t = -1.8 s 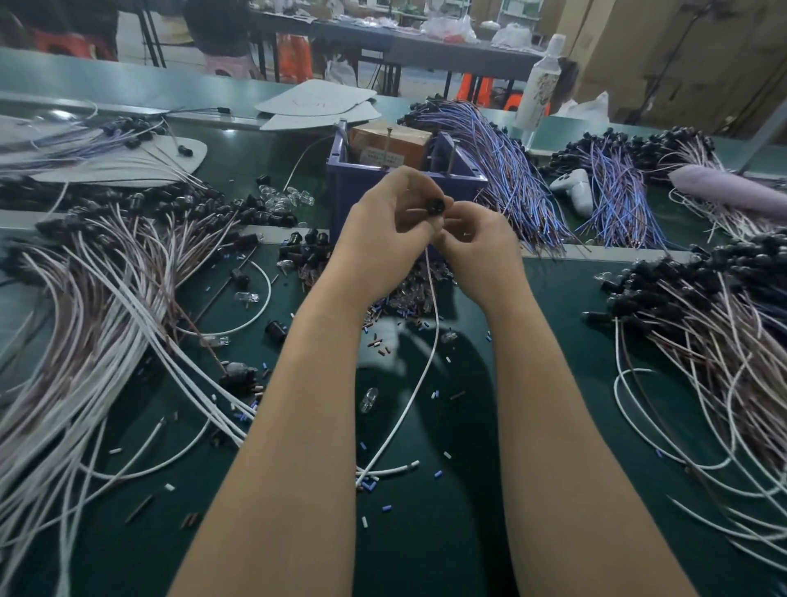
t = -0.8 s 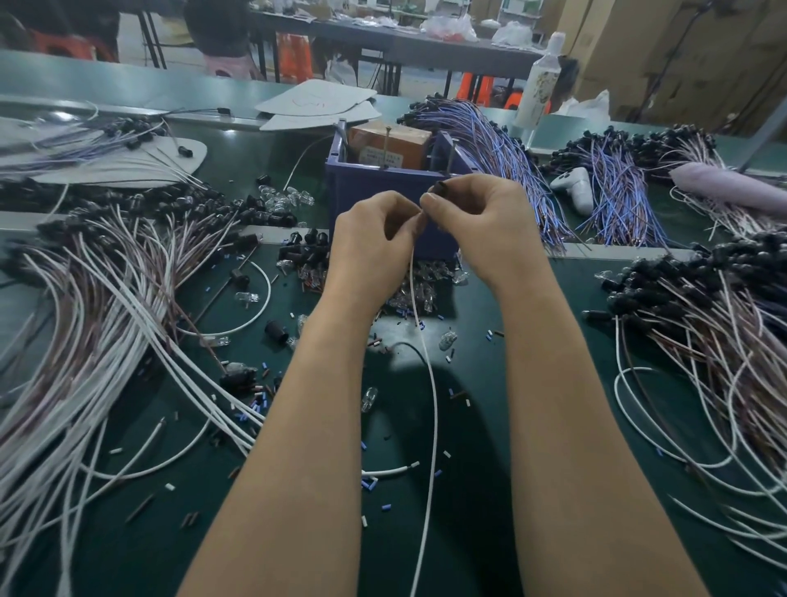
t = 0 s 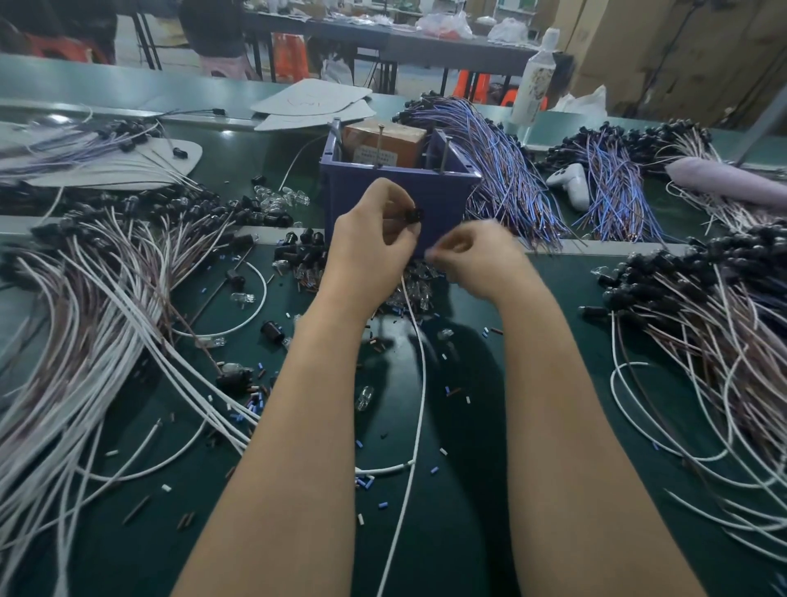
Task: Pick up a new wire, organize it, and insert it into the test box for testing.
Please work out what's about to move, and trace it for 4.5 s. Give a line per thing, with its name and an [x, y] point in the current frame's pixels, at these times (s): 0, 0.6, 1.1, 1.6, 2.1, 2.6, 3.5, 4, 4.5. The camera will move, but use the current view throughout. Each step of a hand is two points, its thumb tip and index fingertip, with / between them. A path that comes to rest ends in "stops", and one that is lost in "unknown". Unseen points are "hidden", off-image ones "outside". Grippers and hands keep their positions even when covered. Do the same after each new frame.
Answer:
white and brown wire with black socket: [419, 338] [419, 337] [417, 337] [419, 338] [420, 334] [418, 334] [371, 347] [363, 346] [379, 346]
small clear bulb: hidden [432, 212] [436, 201] [440, 189] [443, 177] [424, 193] [432, 197] [431, 192] hidden
left hand: [414, 226]/[412, 211] [408, 223]/[406, 207] [421, 220]/[435, 198] [433, 226]/[442, 206] [417, 222]/[425, 204] [418, 216]/[424, 202] [433, 209]/[434, 206] [426, 207]/[429, 203] [439, 213]/[431, 207]
right hand: [420, 249]/[427, 255] [435, 209]/[433, 200] [418, 221]/[411, 216] [437, 229]/[438, 232] [447, 178]/[443, 162] [429, 192]/[422, 183] [440, 199]/[425, 188] [431, 194]/[432, 198] [432, 190]/[428, 199]

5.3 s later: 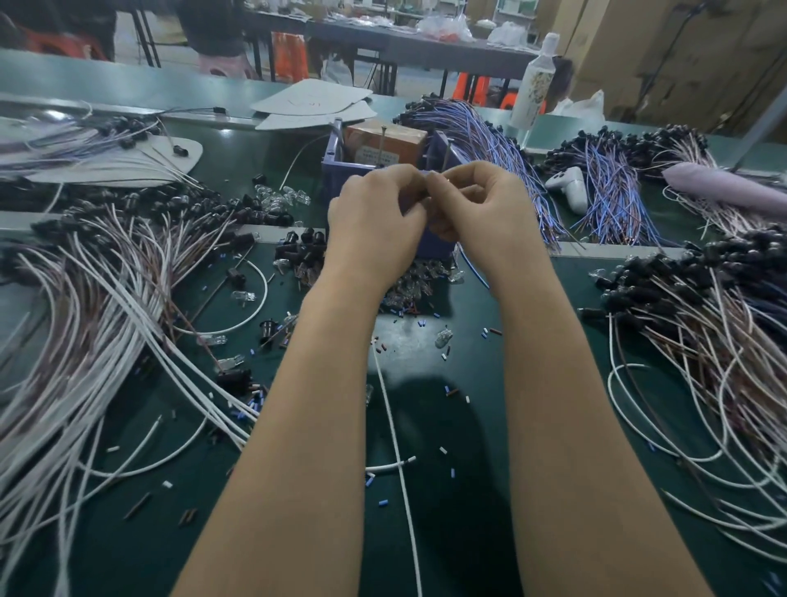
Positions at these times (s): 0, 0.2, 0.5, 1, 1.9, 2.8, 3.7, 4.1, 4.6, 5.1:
white and brown wire with black socket: [375, 354] [390, 308] [357, 109] [411, 209] [388, 276] [416, 274] [419, 277] [419, 278] [419, 281] [538, 227]
small clear bulb: hidden hidden hidden hidden [464, 467] [391, 371] [388, 367] [388, 366] [387, 367] [447, 266]
left hand: [428, 198]/[436, 186] [440, 162]/[421, 195] [367, 98]/[403, 118] [412, 219]/[421, 251] [303, 169]/[321, 170] [369, 225]/[384, 247] [380, 218]/[391, 240] [381, 216]/[390, 238] [396, 212]/[407, 234] [459, 232]/[467, 249]
right hand: [428, 177]/[432, 190] [496, 147]/[497, 158] [434, 206]/[441, 200] [414, 207]/[409, 224] [386, 282]/[386, 297] [433, 229]/[447, 192] [435, 220]/[441, 190] [435, 220]/[440, 190] [434, 222]/[437, 191] [509, 190]/[527, 199]

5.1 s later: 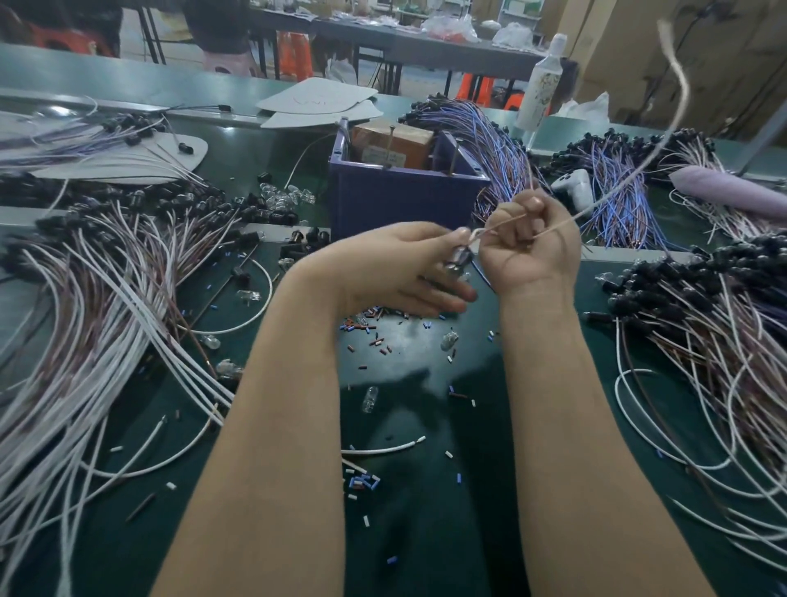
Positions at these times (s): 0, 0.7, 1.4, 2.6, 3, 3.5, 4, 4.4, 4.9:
white and brown wire with black socket: [547, 230] [448, 176] [398, 308] [387, 307] [413, 306] [411, 308] [407, 331] stops
small clear bulb: [454, 268] [418, 188] [455, 177] hidden hidden hidden hidden hidden hidden
small clear bulb: [450, 340] [450, 340] [450, 340] hidden [433, 197] [420, 194] [436, 199] stops
left hand: [467, 234]/[474, 252] [390, 165]/[420, 134] [456, 194]/[448, 184] [394, 205]/[409, 193] [386, 212]/[414, 193] [395, 207]/[426, 190] [424, 214]/[434, 195] stops
right hand: [517, 193]/[536, 202] [398, 225]/[405, 232] [456, 153]/[460, 183] [442, 322]/[440, 323] [441, 204]/[433, 190] [428, 185]/[422, 172] [440, 189]/[433, 182] [439, 192]/[427, 185] [437, 191]/[437, 200]

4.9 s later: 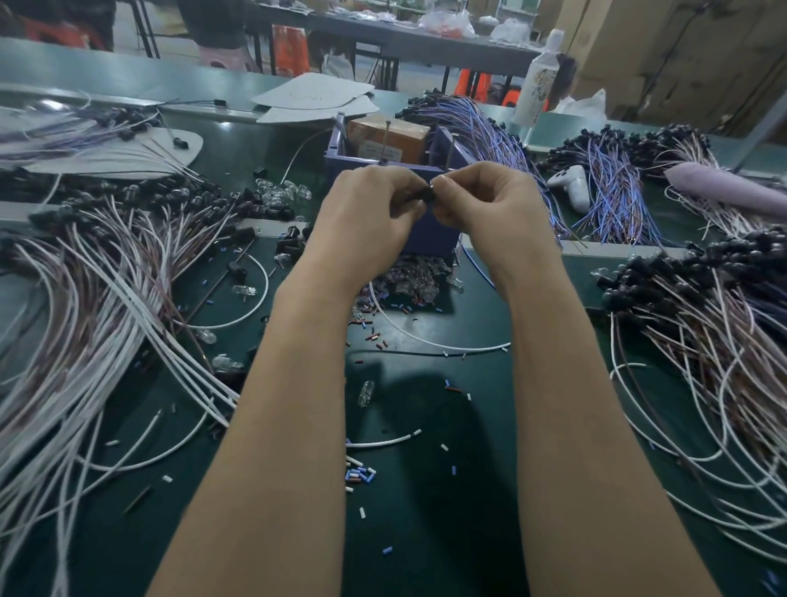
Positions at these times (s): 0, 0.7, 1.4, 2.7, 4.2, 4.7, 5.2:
white and brown wire with black socket: [401, 329] [345, 183] [486, 276] [428, 368] [432, 363] stops
left hand: [419, 203]/[433, 189] [325, 144]/[358, 156] [484, 278]/[480, 321] [390, 220]/[388, 208] [399, 219]/[400, 197] stops
right hand: [435, 186]/[436, 194] [405, 259]/[409, 247] [513, 173]/[512, 159] [433, 261]/[416, 264] [442, 255]/[416, 257] [445, 252]/[426, 257] [440, 248]/[422, 252]

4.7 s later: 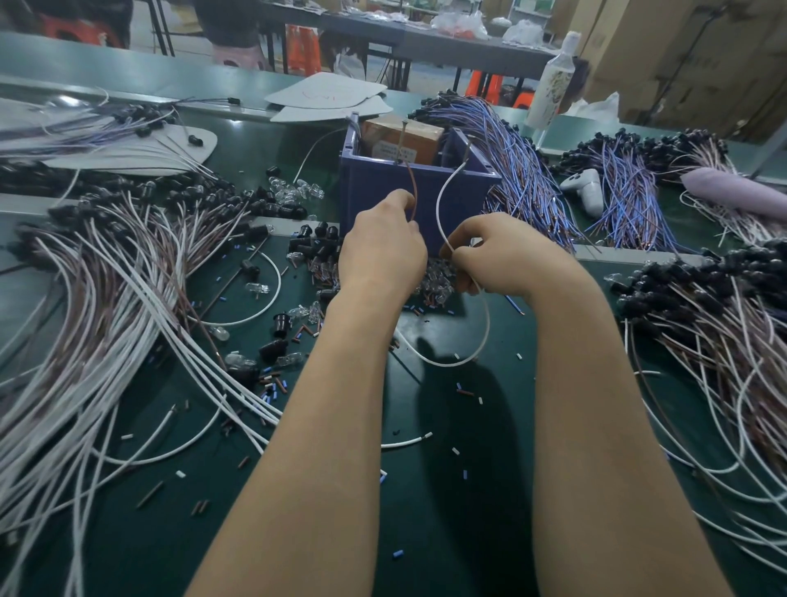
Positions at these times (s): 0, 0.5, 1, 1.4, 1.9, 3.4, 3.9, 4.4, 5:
white and brown wire with black socket: [443, 364] [442, 362] [437, 362] [445, 366] [494, 355] [395, 384] [368, 370] [376, 345] [396, 334]
left hand: [413, 221]/[416, 200] [409, 219]/[412, 198] [401, 217]/[403, 199] [436, 268]/[448, 272] [330, 182]/[336, 205] [408, 221]/[405, 236] [374, 185]/[375, 180] [402, 205]/[415, 185] [416, 207]/[431, 187]
right hand: [458, 253]/[439, 258] [453, 250]/[434, 253] [452, 252]/[433, 256] [469, 202]/[486, 206] [335, 310]/[338, 302] [405, 201]/[396, 234] [333, 285]/[338, 272] [358, 260]/[363, 256] [441, 179]/[436, 169]

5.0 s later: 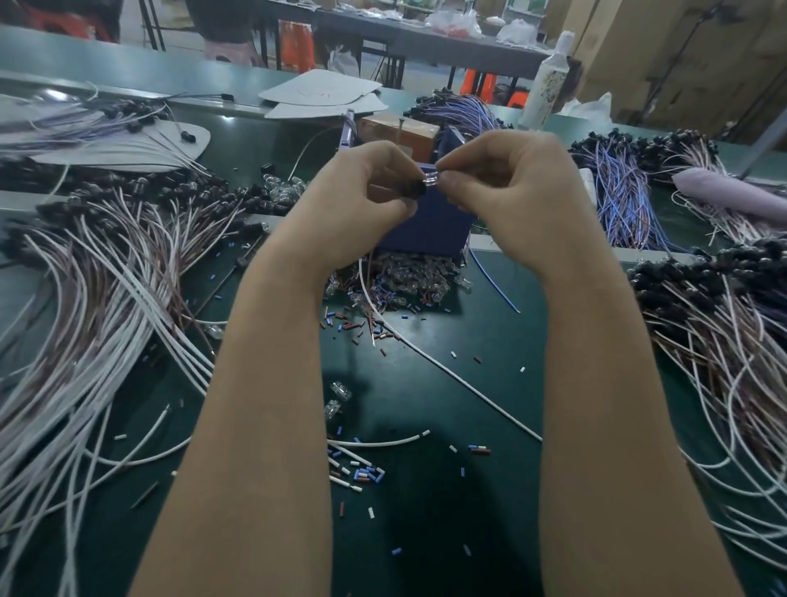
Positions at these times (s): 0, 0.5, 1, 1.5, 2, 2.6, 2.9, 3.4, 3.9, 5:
white and brown wire with black socket: [393, 332] [382, 351] [377, 366] [376, 362] [362, 315] [417, 177] [404, 175] [350, 279] [369, 361] [374, 367]
small clear bulb: [430, 179] [437, 181] [450, 192] [444, 174] hidden hidden hidden hidden hidden hidden
left hand: [414, 205]/[429, 185] [425, 198]/[441, 183] [440, 206]/[443, 200] [432, 189]/[433, 183] [436, 190]/[431, 183] [431, 154]/[451, 153] [343, 154]/[378, 197] [319, 88]/[347, 118] [366, 180]/[377, 207] [363, 204]/[378, 209]
right hand: [438, 177]/[434, 167] [440, 177]/[430, 173] [451, 186]/[443, 189] [446, 170]/[446, 176] [471, 159]/[476, 161] [433, 167]/[418, 200] [432, 176]/[414, 205] [445, 180]/[434, 227] [454, 260]/[450, 289] [458, 220]/[441, 246]

